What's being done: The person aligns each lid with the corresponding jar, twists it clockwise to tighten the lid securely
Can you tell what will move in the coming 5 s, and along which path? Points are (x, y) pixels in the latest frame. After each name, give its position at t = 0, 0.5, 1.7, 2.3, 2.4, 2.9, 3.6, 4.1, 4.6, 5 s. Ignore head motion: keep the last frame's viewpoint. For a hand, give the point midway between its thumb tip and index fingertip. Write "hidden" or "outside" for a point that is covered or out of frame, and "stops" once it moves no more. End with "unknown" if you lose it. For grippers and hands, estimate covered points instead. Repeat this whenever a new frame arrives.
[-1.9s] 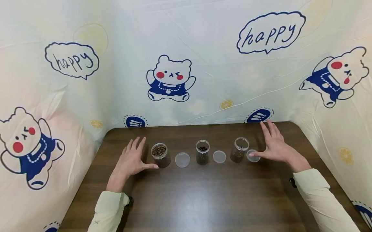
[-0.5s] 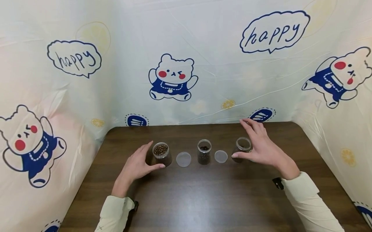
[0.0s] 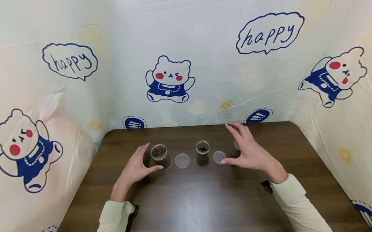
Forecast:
wide clear jar of brown beans: (160, 156) (160, 156) (160, 156) (160, 155) (160, 156) (160, 156) (160, 155) (160, 156) (161, 158) (168, 160)
large translucent round lid: (182, 160) (182, 160) (182, 160) (179, 162) (178, 162) (178, 162) (179, 162) (177, 163) (180, 166) (186, 171)
left hand: (150, 155) (153, 155) (156, 156) (156, 156) (155, 156) (155, 156) (156, 156) (157, 157) (159, 158) (166, 161)
right hand: (218, 144) (206, 147) (169, 164) (169, 162) (169, 162) (173, 160) (175, 162) (174, 165) (174, 167) (179, 171)

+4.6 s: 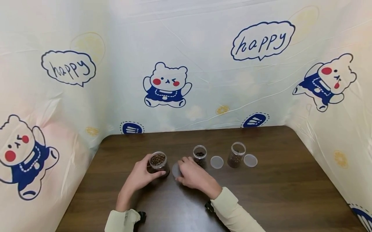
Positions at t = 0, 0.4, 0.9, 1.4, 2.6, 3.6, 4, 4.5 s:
wide clear jar of brown beans: (159, 163) (165, 166) (176, 171) (186, 175) (200, 181) stops
large translucent round lid: (177, 171) (183, 177) (197, 178) (214, 180) (220, 182) (221, 173) (224, 176) (211, 174)
left hand: (156, 164) (163, 166) (175, 171) (184, 176) (198, 183) stops
right hand: (172, 172) (176, 177) (189, 178) (207, 179) (214, 183) (217, 174) (218, 178) (204, 176)

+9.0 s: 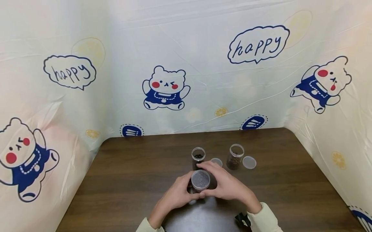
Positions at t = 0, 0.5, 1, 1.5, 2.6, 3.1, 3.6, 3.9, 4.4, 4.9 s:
wide clear jar of brown beans: (200, 184) (200, 184) (200, 184) (200, 184) (198, 184) (199, 184) (199, 183) (198, 181) (193, 177) (182, 176)
large translucent round lid: (201, 179) (200, 180) (200, 180) (201, 180) (199, 180) (200, 180) (200, 179) (198, 177) (193, 173) (181, 170)
left hand: (198, 185) (198, 185) (198, 186) (197, 186) (196, 187) (196, 188) (196, 186) (196, 185) (189, 181) (178, 179)
right hand: (193, 179) (191, 182) (192, 181) (191, 182) (191, 183) (191, 184) (193, 183) (193, 181) (187, 176) (178, 174)

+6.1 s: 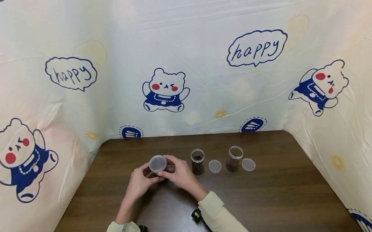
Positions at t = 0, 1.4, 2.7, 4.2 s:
large translucent round lid: (158, 164) (151, 160) stops
left hand: (155, 170) (148, 166) (146, 157) (187, 160)
right hand: (155, 166) (149, 161) (155, 170) (203, 163)

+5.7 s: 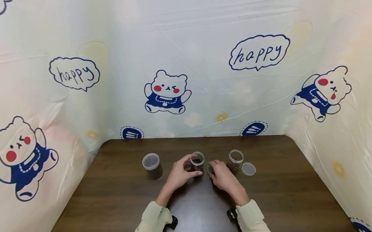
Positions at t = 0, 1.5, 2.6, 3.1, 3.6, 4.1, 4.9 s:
narrow clear jar of dark contents: (197, 164) (195, 187) stops
small translucent round lid: (211, 170) (211, 191) (212, 191) (211, 181) (214, 174) (204, 180) (196, 182)
left hand: (194, 164) (194, 189) stops
right hand: (204, 170) (204, 191) (208, 194) (206, 182) (206, 175) (194, 182) (188, 183)

